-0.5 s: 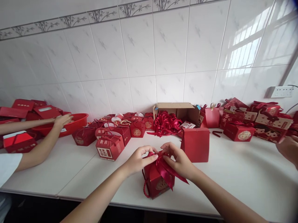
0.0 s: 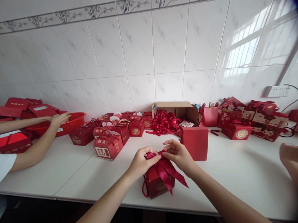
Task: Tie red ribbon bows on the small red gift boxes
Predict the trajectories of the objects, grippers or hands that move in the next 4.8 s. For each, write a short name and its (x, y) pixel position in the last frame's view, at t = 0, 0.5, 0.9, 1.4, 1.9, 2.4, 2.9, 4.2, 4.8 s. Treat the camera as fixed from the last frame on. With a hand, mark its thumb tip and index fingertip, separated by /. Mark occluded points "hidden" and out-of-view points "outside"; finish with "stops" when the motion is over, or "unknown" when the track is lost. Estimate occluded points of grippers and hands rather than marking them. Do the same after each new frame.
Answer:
red gift box with ribbon bow and gold emblem: (159, 177) (160, 177) (163, 181) (163, 182) (201, 195) (250, 150) stops
plain red tapered gift box: (195, 143) (195, 143) (195, 143) (195, 143) (195, 143) (174, 137) (156, 136) (155, 135) (155, 133)
dark red ribbon strip: hidden hidden hidden hidden hidden hidden (187, 135) (165, 143) (167, 146)
left hand: (161, 155)/(156, 160) (159, 155)/(158, 160) (164, 160)/(161, 162) (165, 168)/(156, 167) (178, 149)/(173, 140) (169, 132)/(168, 128) (151, 130)/(150, 130) (151, 132)/(155, 134) (156, 135)/(158, 142)
right hand: (162, 153)/(165, 146) (165, 151)/(167, 146) (167, 153)/(169, 147) (172, 152)/(176, 147) (210, 212)/(202, 167) (214, 139)/(224, 125) (193, 135)/(190, 135) (159, 132)/(159, 134) (158, 138)/(157, 144)

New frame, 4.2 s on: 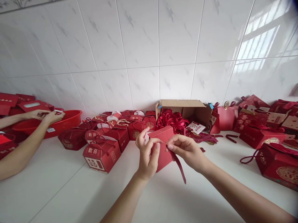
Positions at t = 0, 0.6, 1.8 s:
plain red tapered gift box: (162, 147) (163, 146) (167, 156)
dark red ribbon strip: (178, 163) (180, 167) (166, 135)
left hand: (156, 143)/(162, 144) (164, 148)/(166, 157) (160, 141)/(159, 142)
right hand: (169, 146)/(168, 147) (167, 154)/(165, 161) (181, 132)/(180, 133)

